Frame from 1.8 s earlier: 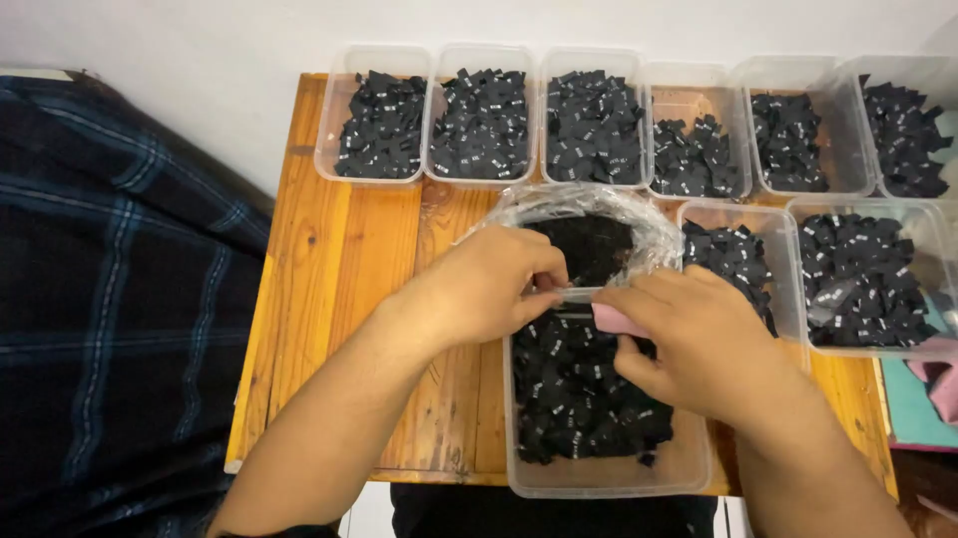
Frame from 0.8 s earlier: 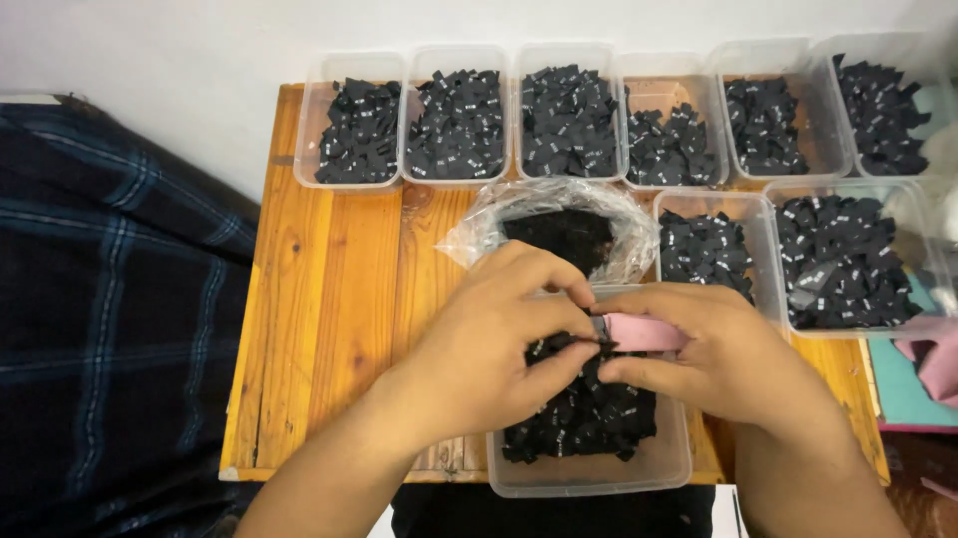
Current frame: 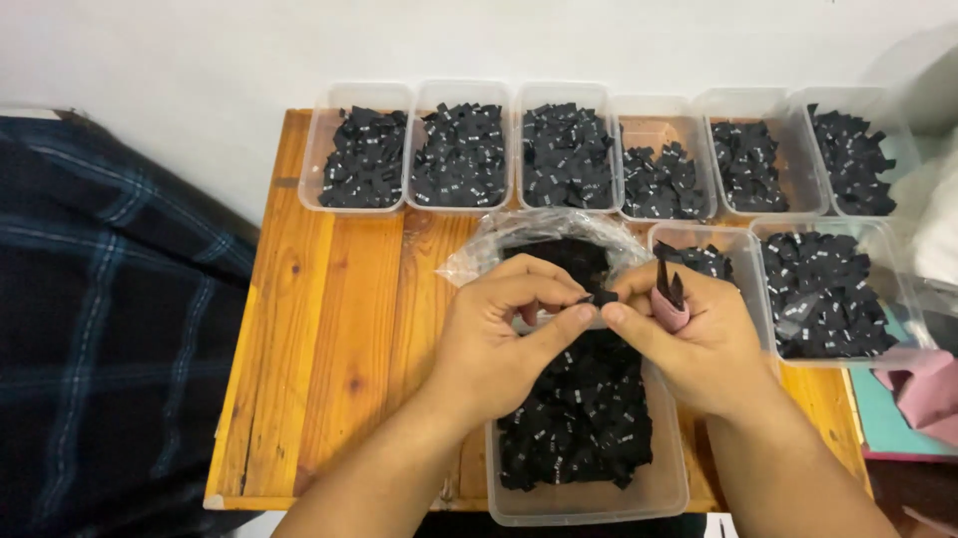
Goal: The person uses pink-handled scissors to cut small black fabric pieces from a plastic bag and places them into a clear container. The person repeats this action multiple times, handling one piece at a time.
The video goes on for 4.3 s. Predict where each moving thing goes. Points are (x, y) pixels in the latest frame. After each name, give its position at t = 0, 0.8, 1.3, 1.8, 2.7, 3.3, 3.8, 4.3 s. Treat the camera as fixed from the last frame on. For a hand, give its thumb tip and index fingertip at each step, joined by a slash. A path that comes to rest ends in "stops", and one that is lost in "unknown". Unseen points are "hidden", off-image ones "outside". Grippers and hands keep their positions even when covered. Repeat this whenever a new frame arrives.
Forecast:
pink-handled thread snips: (669, 296) (675, 295) (679, 285) (665, 295) (659, 298) (601, 298) (594, 300) (593, 306)
small black fabric label: (600, 299) (595, 298) (606, 292) (593, 297) (593, 295) (563, 275) (555, 275) (550, 278)
left hand: (591, 311)/(589, 310) (581, 303)/(581, 300) (559, 275)/(538, 290) (584, 301)/(585, 301) (585, 296)/(593, 288) (557, 275)/(558, 268) (560, 277)/(560, 268) (556, 283)/(561, 279)
right hand: (608, 308)/(615, 312) (612, 299)/(613, 300) (619, 287)/(623, 295) (604, 300)/(604, 301) (596, 301)/(598, 291) (608, 305)/(577, 295) (597, 299)/(570, 299) (593, 307)/(570, 314)

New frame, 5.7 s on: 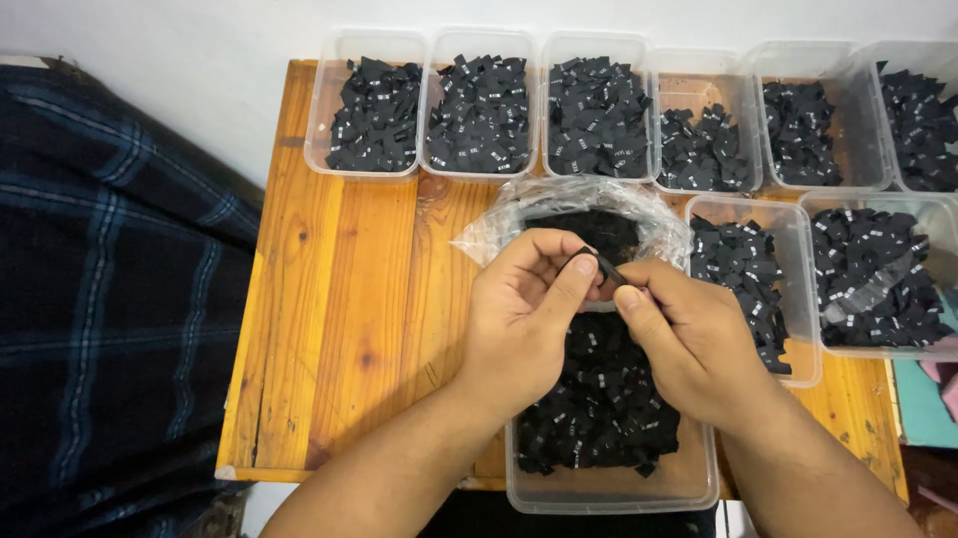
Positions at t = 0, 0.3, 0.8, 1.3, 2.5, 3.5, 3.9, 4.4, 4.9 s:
pink-handled thread snips: (617, 278) (618, 279) (625, 273) (640, 272) (691, 291) stops
small black fabric label: (585, 254) (586, 251) (579, 243) (555, 227) (620, 281) stops
left hand: (590, 260)/(594, 256) (592, 261)/(596, 256) (578, 250)/(576, 243) (553, 236)/(554, 223) (608, 282)/(619, 265) (606, 281)/(604, 271) (612, 291)/(609, 284) (612, 289)/(618, 275) (619, 290)/(628, 268)
right hand: (629, 286)/(602, 295) (630, 283)/(600, 298) (639, 274)/(607, 299) (639, 282)/(640, 258) (634, 293)/(636, 291) (623, 306)/(630, 298) (632, 294)/(634, 300) stops

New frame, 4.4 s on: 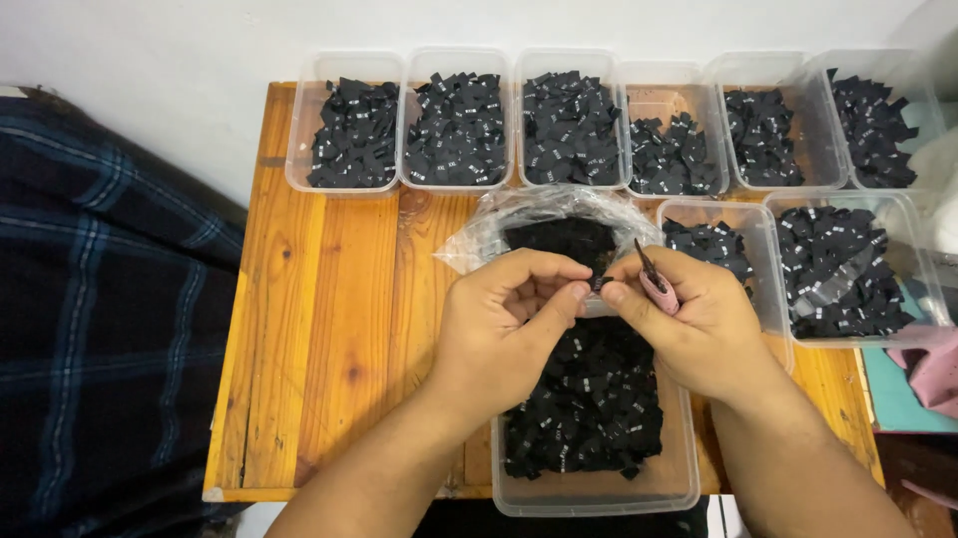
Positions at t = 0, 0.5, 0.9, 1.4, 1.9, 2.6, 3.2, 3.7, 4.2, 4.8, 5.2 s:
pink-handled thread snips: (656, 282) (657, 288) (661, 284) (652, 272) (601, 300) (598, 299) (651, 292) (703, 235) (720, 244) (699, 256) (697, 259)
small black fabric label: (597, 282) (599, 282) (598, 280) (572, 266) (553, 263) (558, 271) (541, 214) hidden hidden hidden hidden
left hand: (585, 291)/(589, 278) (591, 292)/(598, 270) (591, 290)/(597, 267) (568, 272)/(572, 268) (552, 269)/(561, 272) (559, 278)/(568, 281) (531, 220)/(546, 202) (552, 157)/(563, 143) (559, 200)/(564, 200) (501, 255)/(526, 262) (523, 255)/(528, 266)
right hand: (610, 289)/(608, 294) (609, 291)/(610, 295) (613, 286)/(612, 288) (651, 282)/(604, 273) (601, 316)/(593, 312) (601, 313)/(594, 327) (616, 318)/(636, 265) (689, 243)/(655, 230) (690, 243)/(668, 225) (661, 255)/(647, 237) (657, 255)/(645, 242)

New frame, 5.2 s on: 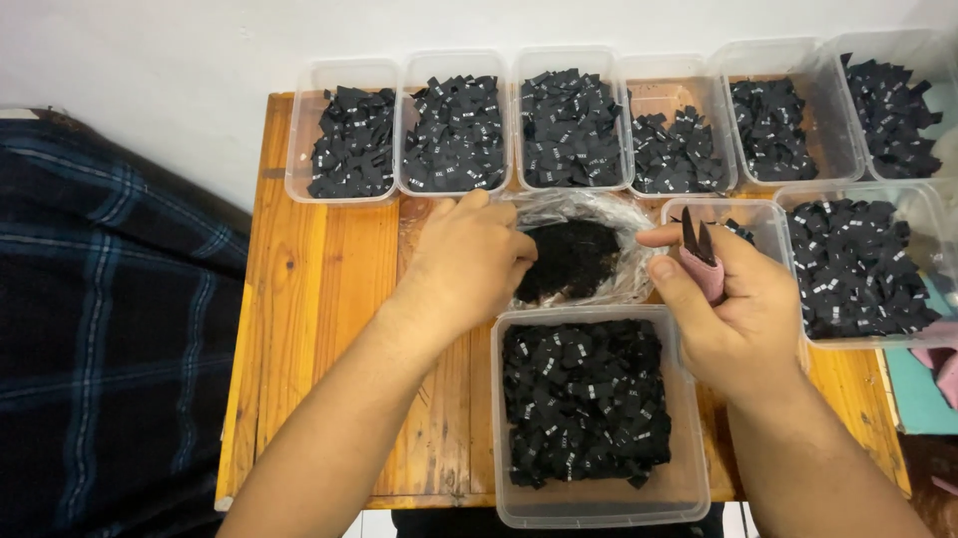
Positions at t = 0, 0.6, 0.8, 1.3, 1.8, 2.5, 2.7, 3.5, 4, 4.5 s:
pink-handled thread snips: (700, 262) (671, 268) (670, 270) (672, 268) (673, 271) (721, 268) (722, 270) (728, 262) (700, 261) (680, 270)
left hand: (524, 259)/(529, 270) (556, 261)/(560, 257) (548, 250)/(547, 242) (531, 249)/(554, 223) (548, 270)/(566, 258) (508, 288)/(508, 293) (514, 266)/(513, 294) (536, 243)/(538, 259) (539, 253)/(532, 261) (559, 377)/(555, 386)
right hand: (658, 259)/(646, 244) (625, 273)/(624, 254) (626, 274)/(625, 255) (629, 271)/(626, 252) (630, 270)/(629, 253) (670, 255)/(666, 242) (669, 256)/(667, 245) (677, 249)/(679, 234) (657, 250)/(658, 227) (637, 263)/(639, 238)

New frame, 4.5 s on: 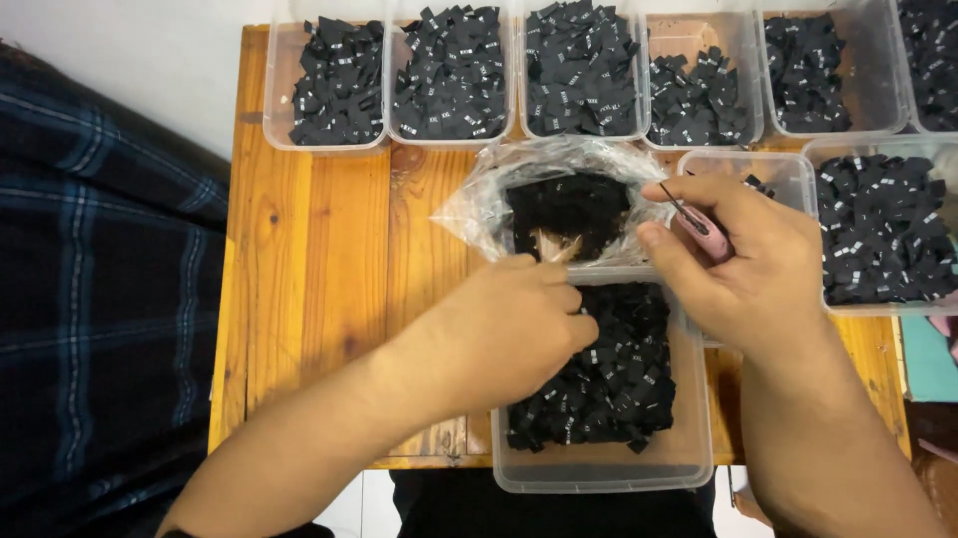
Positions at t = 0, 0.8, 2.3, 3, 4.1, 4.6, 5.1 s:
pink-handled thread snips: (698, 226) (704, 230) (687, 251) (684, 248) (697, 237) (692, 238) (685, 245)
small black fabric label: hidden hidden (596, 275) (607, 264) (614, 257) (610, 246) (601, 245)
left hand: (560, 339)/(556, 348) (570, 322)/(585, 326) (591, 274)/(596, 257) (608, 280)/(613, 240) (596, 274)/(606, 211) (610, 294)/(615, 212) (610, 268)/(605, 233)
right hand: (649, 218)/(654, 190) (656, 223)/(654, 201) (632, 277)/(622, 256) (628, 265)/(624, 254) (632, 249)/(624, 255) (630, 243)/(631, 246) (618, 243)/(621, 234)

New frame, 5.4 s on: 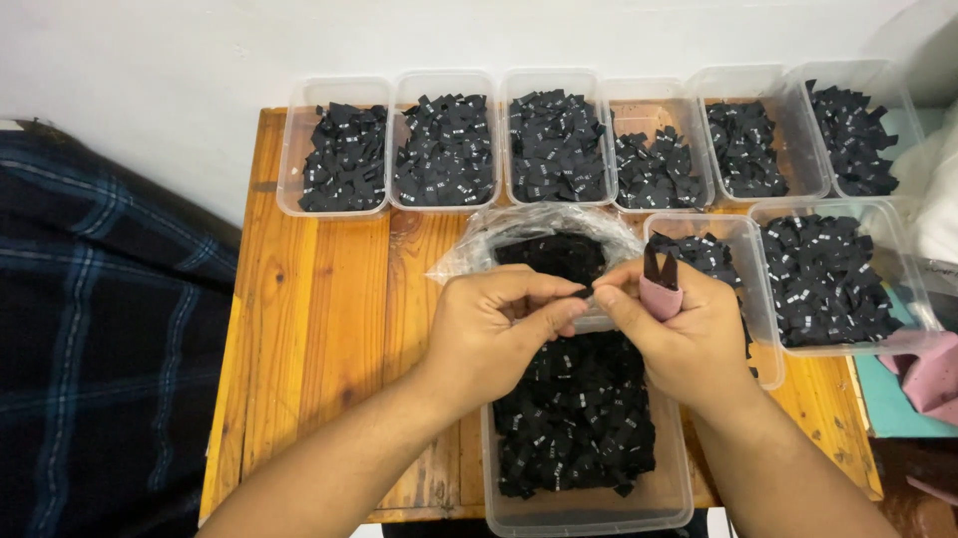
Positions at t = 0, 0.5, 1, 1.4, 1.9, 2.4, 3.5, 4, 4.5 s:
pink-handled thread snips: (660, 288) (663, 279) (662, 295) (658, 293) (658, 290) (656, 289) (596, 296) stops
small black fabric label: (584, 291) (576, 279) (600, 302) (590, 297) (586, 294) (588, 288) (557, 270) stops
left hand: (581, 308)/(577, 289) (577, 283)/(572, 273) (602, 303)/(607, 308) (583, 295)/(590, 287) (576, 291)/(579, 291) (577, 287)/(585, 282) (550, 272)/(551, 262) (555, 278)/(560, 263) (554, 276)/(560, 272)
right hand: (598, 285)/(602, 277) (613, 281)/(608, 269) (605, 309)/(602, 294) (596, 296)/(598, 285) (595, 290)/(599, 280) (600, 290)/(598, 286) (595, 303)/(573, 309) stops

